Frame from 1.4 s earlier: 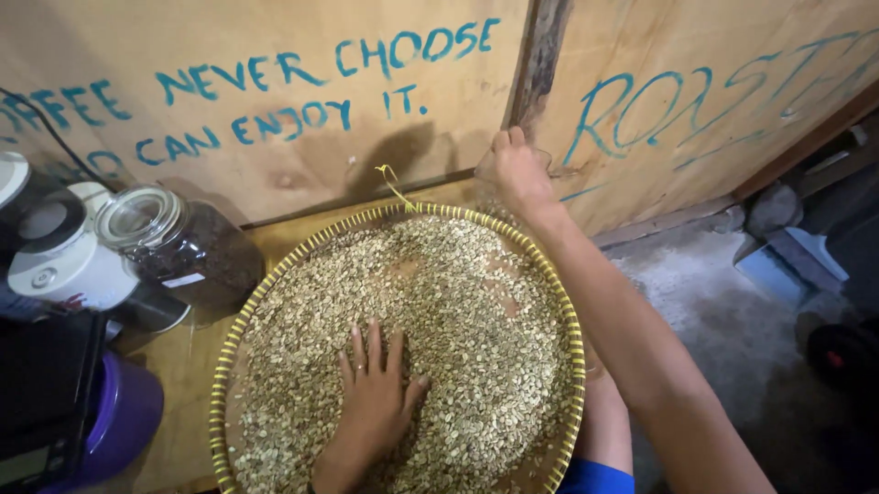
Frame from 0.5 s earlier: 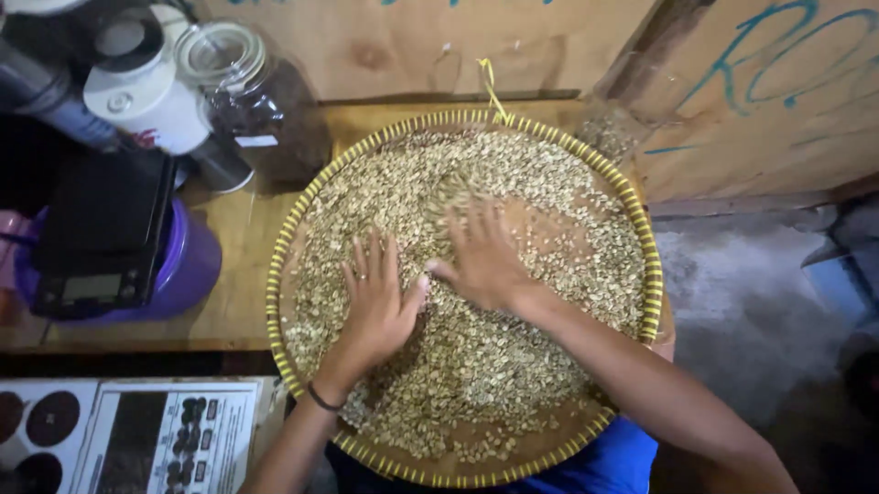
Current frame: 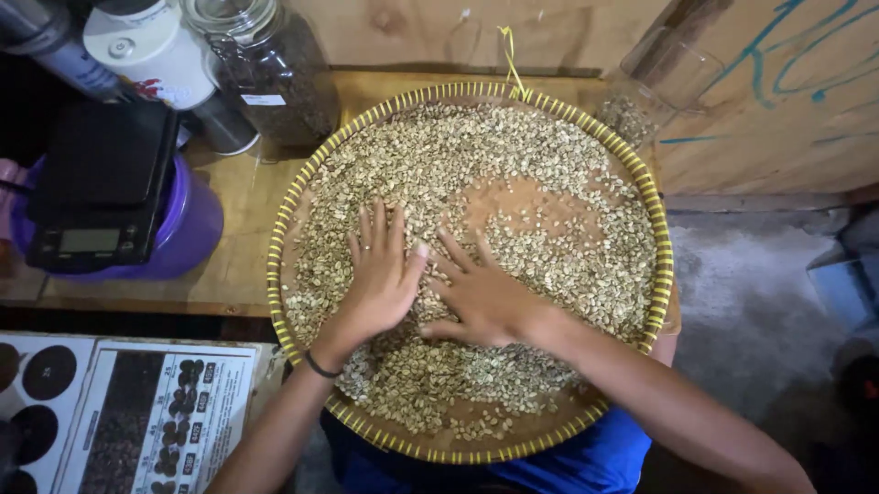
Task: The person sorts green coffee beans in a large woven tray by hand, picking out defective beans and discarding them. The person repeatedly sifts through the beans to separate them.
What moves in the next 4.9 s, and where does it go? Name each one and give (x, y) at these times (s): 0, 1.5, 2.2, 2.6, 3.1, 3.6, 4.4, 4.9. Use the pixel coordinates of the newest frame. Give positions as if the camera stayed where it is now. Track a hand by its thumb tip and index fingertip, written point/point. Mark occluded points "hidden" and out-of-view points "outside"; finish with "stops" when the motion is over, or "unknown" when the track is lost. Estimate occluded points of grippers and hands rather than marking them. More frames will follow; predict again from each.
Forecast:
left hand: (422, 241)/(399, 204) (442, 215)/(449, 202) (436, 215)/(436, 212) (441, 209)/(443, 202) (442, 215)/(448, 218) (439, 216)/(439, 217) (437, 231)/(442, 206) (451, 218)/(451, 217)
right hand: (411, 336)/(424, 285) (478, 208)/(475, 209) (467, 215)/(467, 211) (477, 203)/(474, 206) (494, 182)/(482, 184) (457, 204)/(450, 196) (459, 218)/(472, 214) (504, 175)/(482, 176)

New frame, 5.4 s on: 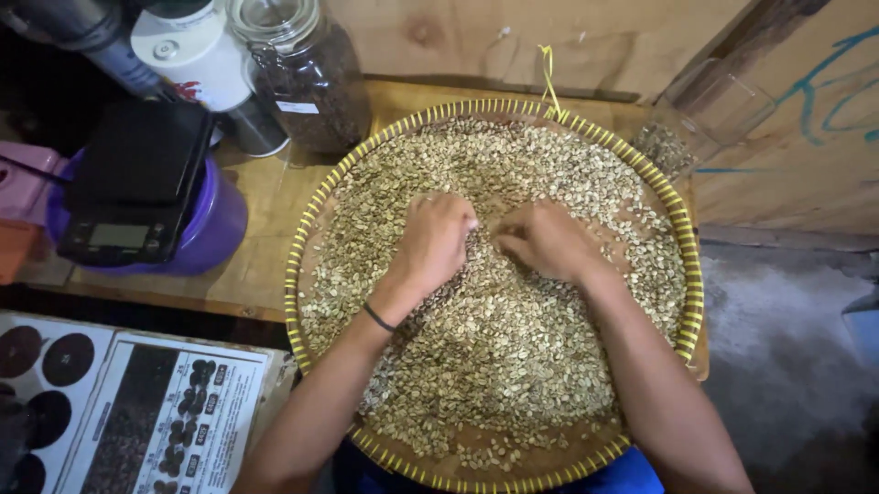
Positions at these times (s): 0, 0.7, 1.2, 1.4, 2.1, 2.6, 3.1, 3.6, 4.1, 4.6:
left hand: (464, 233)/(468, 228) (460, 198)/(469, 205) (470, 237)/(479, 240) (466, 247)/(474, 242) (455, 250)/(457, 249) (467, 233)/(477, 229) (478, 235)/(479, 241) (479, 219)/(474, 223) (484, 207)/(484, 216) (482, 268)/(487, 270)
right hand: (496, 249)/(490, 247) (500, 216)/(489, 205) (494, 230)/(497, 225) (525, 221)/(522, 223) (487, 257)/(480, 253) (512, 219)/(518, 233) (503, 230)/(497, 224) (494, 267)/(494, 263) (513, 250)/(505, 245) (510, 250)/(504, 237)

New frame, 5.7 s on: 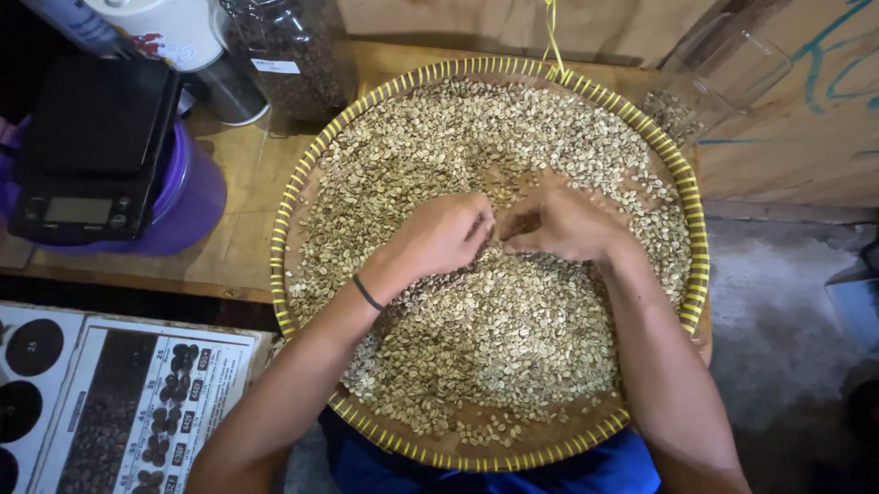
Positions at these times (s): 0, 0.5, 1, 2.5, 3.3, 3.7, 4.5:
left hand: (483, 234)/(482, 233) (469, 191)/(473, 206) (480, 255)/(478, 253) (488, 269)/(490, 265) (456, 227)/(459, 230) (460, 250)/(461, 247) (456, 232)/(460, 230)
right hand: (509, 257)/(503, 250) (519, 205)/(523, 210) (519, 227)/(508, 228) (500, 240)/(515, 232) (496, 265)/(514, 263) (511, 216)/(502, 210) (485, 235)/(472, 232)

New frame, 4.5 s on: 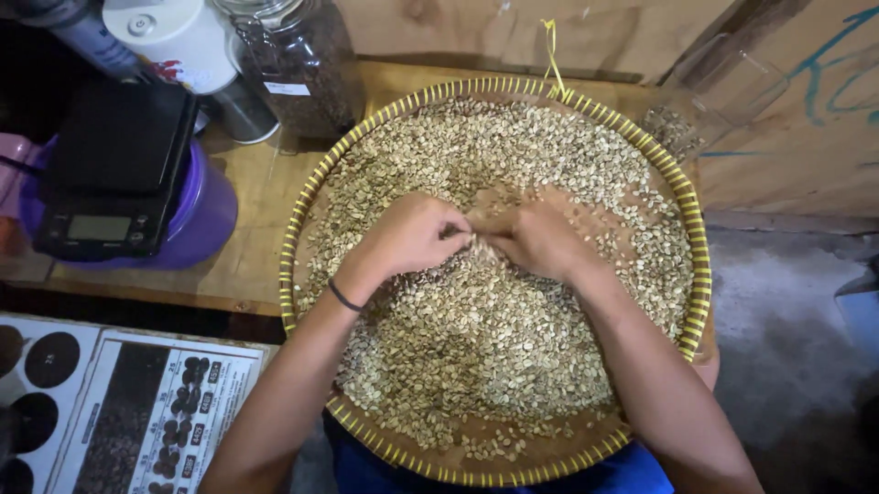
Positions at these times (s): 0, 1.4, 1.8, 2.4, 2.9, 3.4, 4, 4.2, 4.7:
left hand: (462, 247)/(465, 245) (467, 240)/(463, 246) (464, 230)/(466, 234) (464, 258)/(467, 260) (474, 266)/(481, 267) (473, 213)/(472, 228) (473, 230)/(471, 234) (469, 238)/(474, 239) (461, 237)/(457, 239)
right hand: (490, 250)/(478, 246) (504, 239)/(494, 230) (491, 254)/(483, 246) (491, 257)/(484, 251) (515, 227)/(512, 226) (507, 242)/(494, 235) (512, 213)/(512, 211) (528, 209)/(510, 209) (498, 258)/(493, 260)

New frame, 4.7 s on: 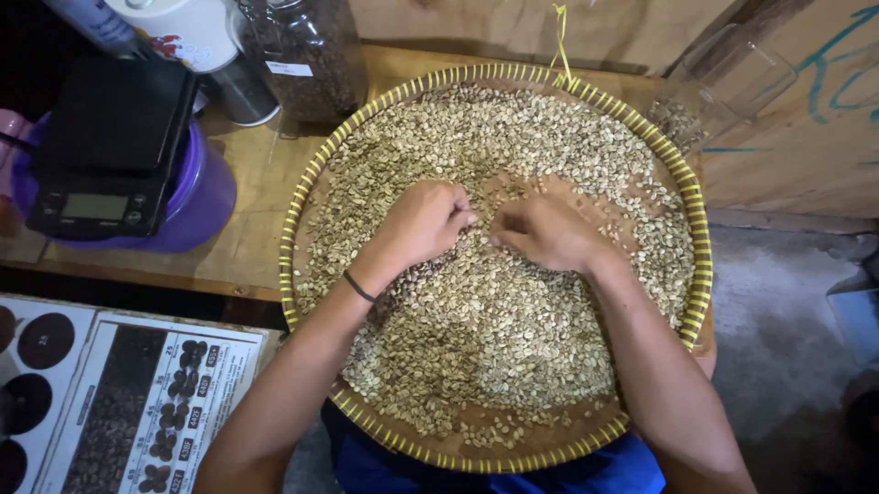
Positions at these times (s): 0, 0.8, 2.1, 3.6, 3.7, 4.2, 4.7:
left hand: (462, 225)/(458, 227) (466, 236)/(473, 240) (454, 184)/(454, 198) (466, 231)/(467, 230) (467, 236)/(470, 234) (475, 259)/(474, 256) (464, 215)/(455, 195)
right hand: (500, 246)/(494, 248) (500, 239)/(495, 236) (510, 214)/(514, 211) (501, 239)/(505, 234) (504, 234)/(510, 232) (508, 230)/(520, 233) (505, 215)/(514, 221)

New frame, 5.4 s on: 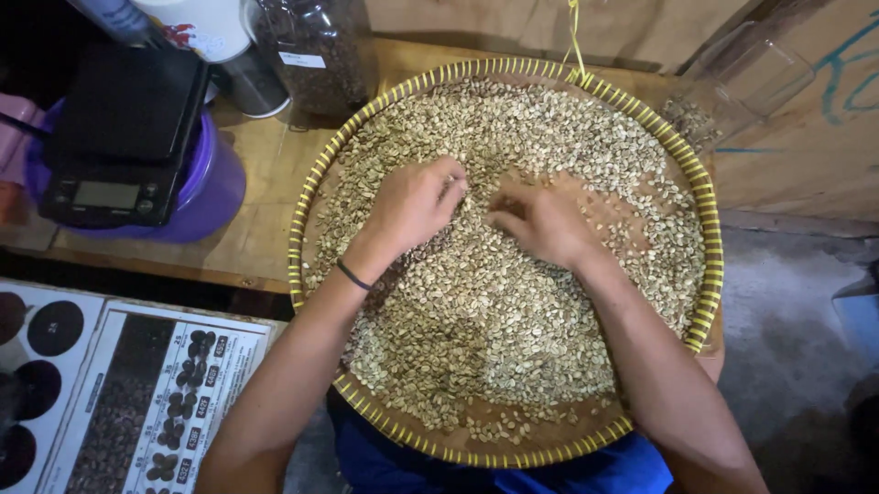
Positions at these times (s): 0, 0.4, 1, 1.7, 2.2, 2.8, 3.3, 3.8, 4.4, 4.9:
left hand: (458, 195)/(463, 188) (500, 242)/(504, 242) (495, 232)/(492, 232) (486, 201)/(480, 202) (494, 242)/(500, 242) (484, 209)/(487, 217) (483, 208)/(490, 209) (482, 223)/(489, 220) (489, 210)/(492, 209) (469, 226)/(478, 226)
right hand: (490, 230)/(486, 219) (538, 209)/(529, 197) (533, 209)/(528, 202) (540, 237)/(535, 241) (539, 198)/(517, 212) (518, 224)/(519, 222) (521, 215)/(513, 214) (511, 243)/(516, 235) (547, 189)/(521, 202) (534, 212)/(529, 209)

